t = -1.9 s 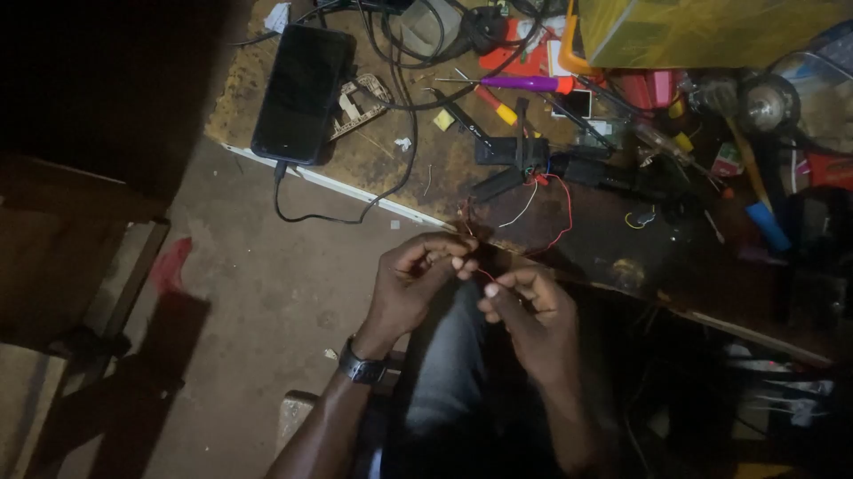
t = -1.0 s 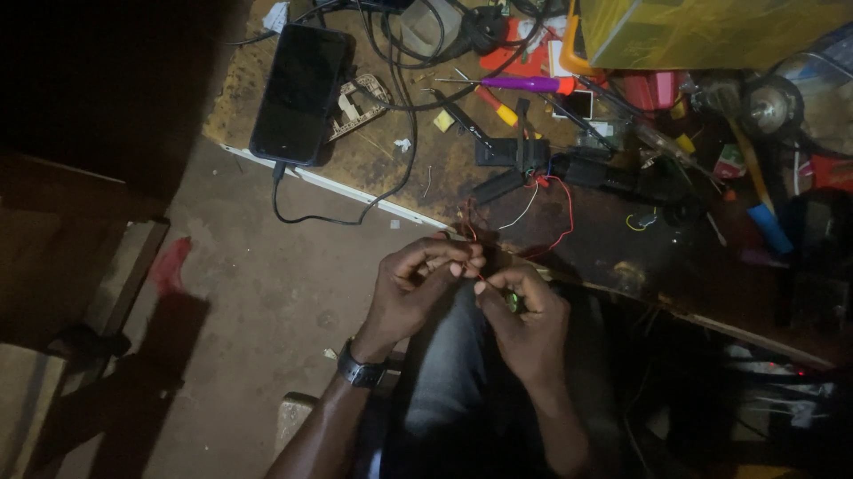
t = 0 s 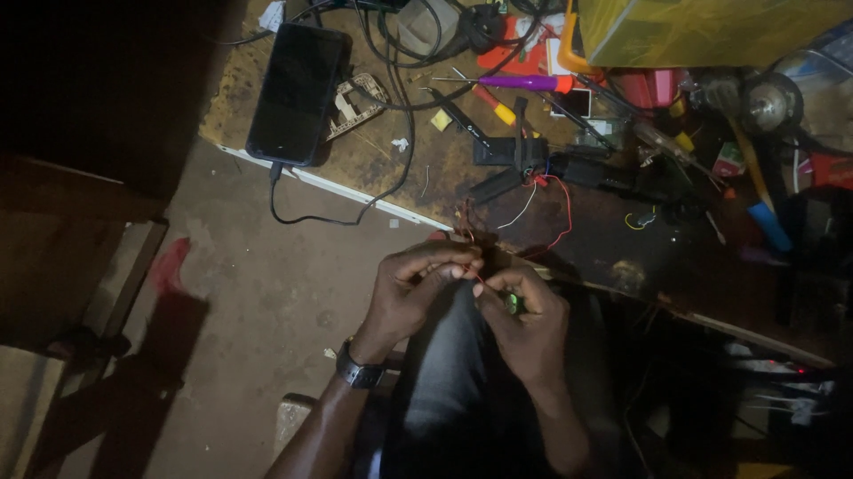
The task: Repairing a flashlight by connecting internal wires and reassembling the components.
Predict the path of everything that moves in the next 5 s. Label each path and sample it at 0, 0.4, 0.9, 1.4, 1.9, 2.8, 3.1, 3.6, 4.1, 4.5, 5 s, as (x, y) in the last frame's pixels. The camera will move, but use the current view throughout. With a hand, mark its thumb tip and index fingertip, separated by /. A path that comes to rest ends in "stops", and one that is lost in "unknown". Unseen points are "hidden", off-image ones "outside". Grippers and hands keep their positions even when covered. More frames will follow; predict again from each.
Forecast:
small green battery with wire leads: (513, 303) (515, 304) (512, 304) (487, 312) (487, 309) (478, 316) (483, 314) (464, 315) (461, 311) stops
left hand: (461, 266)/(472, 251) (465, 267)/(474, 252) (462, 265)/(474, 255) (449, 252)/(464, 257) (454, 259)/(462, 262) (453, 260)/(463, 262) (455, 258)/(461, 262) (449, 255)/(452, 258) stops
right hand: (477, 285)/(487, 288) (479, 286)/(487, 286) (472, 285)/(484, 285) (500, 288)/(483, 280) (508, 283)/(490, 271) (497, 291)/(489, 293) (503, 290)/(497, 284) (496, 285)/(482, 295) (489, 296)/(478, 306) (494, 294)/(483, 304) (495, 293)/(484, 299)

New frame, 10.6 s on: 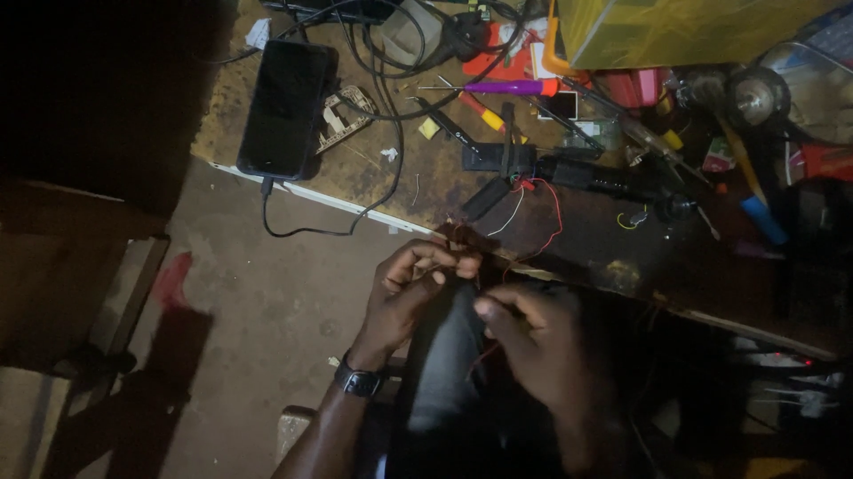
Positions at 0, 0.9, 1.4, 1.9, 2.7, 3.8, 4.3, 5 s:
left hand: (447, 273)/(455, 264) (454, 272)/(461, 253) (457, 274)/(467, 258) (460, 270)/(471, 250) (461, 273)/(475, 258) (462, 276)/(473, 261) stops
right hand: (482, 307)/(475, 307) (461, 275)/(456, 259) (467, 269)/(459, 263) (490, 281)/(495, 295) (481, 285)/(493, 311) (474, 292)/(494, 315) (470, 309)/(465, 284) (483, 329)/(494, 310)

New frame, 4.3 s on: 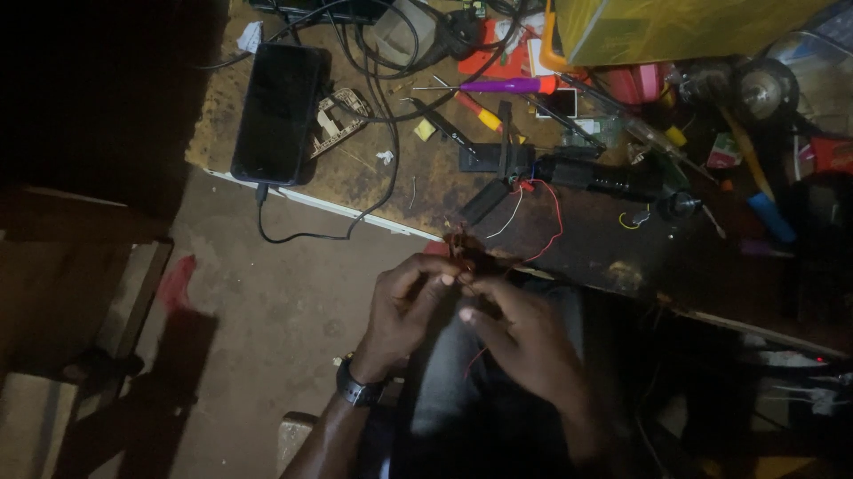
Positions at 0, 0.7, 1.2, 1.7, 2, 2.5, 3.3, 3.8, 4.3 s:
small green battery with wire leads: hidden (511, 319) (534, 315) (526, 313) (527, 312) (525, 312) (526, 310) (522, 308) (518, 305)
right hand: (466, 315)/(462, 288) (481, 333)/(492, 314) (504, 307)/(515, 301) (501, 306)/(510, 305) (499, 307)/(508, 299) (500, 305)/(509, 300) (498, 303)/(509, 299) (493, 303)/(503, 300) (492, 300)/(502, 293)

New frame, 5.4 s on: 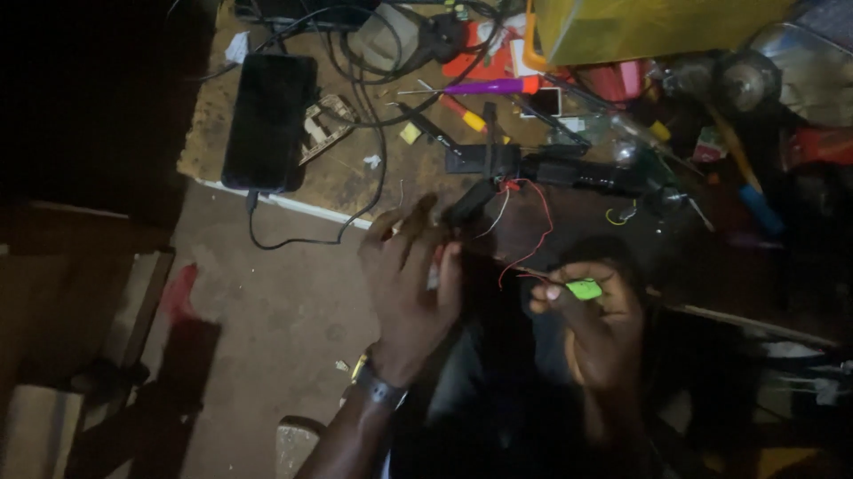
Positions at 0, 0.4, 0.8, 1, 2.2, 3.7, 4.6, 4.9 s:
small green battery with wire leads: (584, 289) (583, 285) (570, 264) (568, 260) (530, 258) (520, 253) (529, 270) (548, 275)
black flashlight body with exposed wires: (544, 170) (556, 172) (553, 178) (549, 189) (545, 197) (538, 199) stops
left hand: (454, 243)/(451, 231) (476, 218)/(465, 187) (467, 216)/(471, 188) (462, 218)/(473, 186) (458, 224)/(478, 202) (451, 230)/(467, 204) (478, 230)/(479, 205) (481, 229)/(477, 204)
right hand: (553, 289)/(565, 276) (554, 286)/(566, 270) (540, 266)/(551, 251) (535, 262)/(546, 247) (490, 252)/(515, 211) (491, 231)/(500, 221) (497, 254)/(487, 247) (517, 259)/(518, 248)

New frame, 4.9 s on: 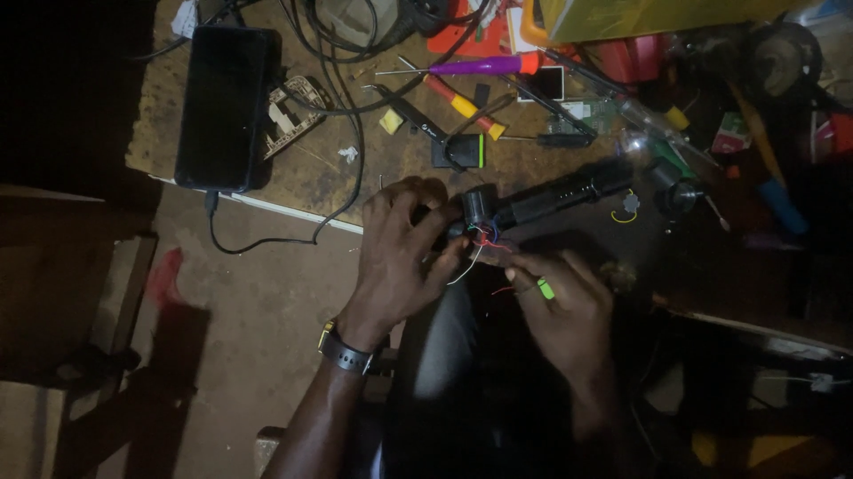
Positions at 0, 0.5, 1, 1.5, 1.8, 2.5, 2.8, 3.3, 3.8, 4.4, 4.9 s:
small green battery with wire leads: (545, 289) (546, 277) (531, 285) (529, 289) (524, 288) (514, 292) (520, 285) (526, 267) stops
left hand: (471, 238)/(466, 209) (487, 252)/(464, 211) (491, 249)/(474, 234) (488, 250)/(477, 238) (489, 251)/(479, 236) (479, 245)/(480, 238) (486, 246)/(474, 243) (489, 242)/(477, 227) (486, 240)/(478, 226) (483, 236)/(477, 225) (472, 235)/(474, 235)
right hand: (511, 270)/(513, 257) (506, 256)/(507, 249) (487, 265)/(490, 257) (487, 268)/(489, 259) (482, 267)/(489, 258) (485, 257)/(484, 250) (487, 260)/(485, 252) (502, 242)/(497, 230) (501, 241)/(500, 231) stops

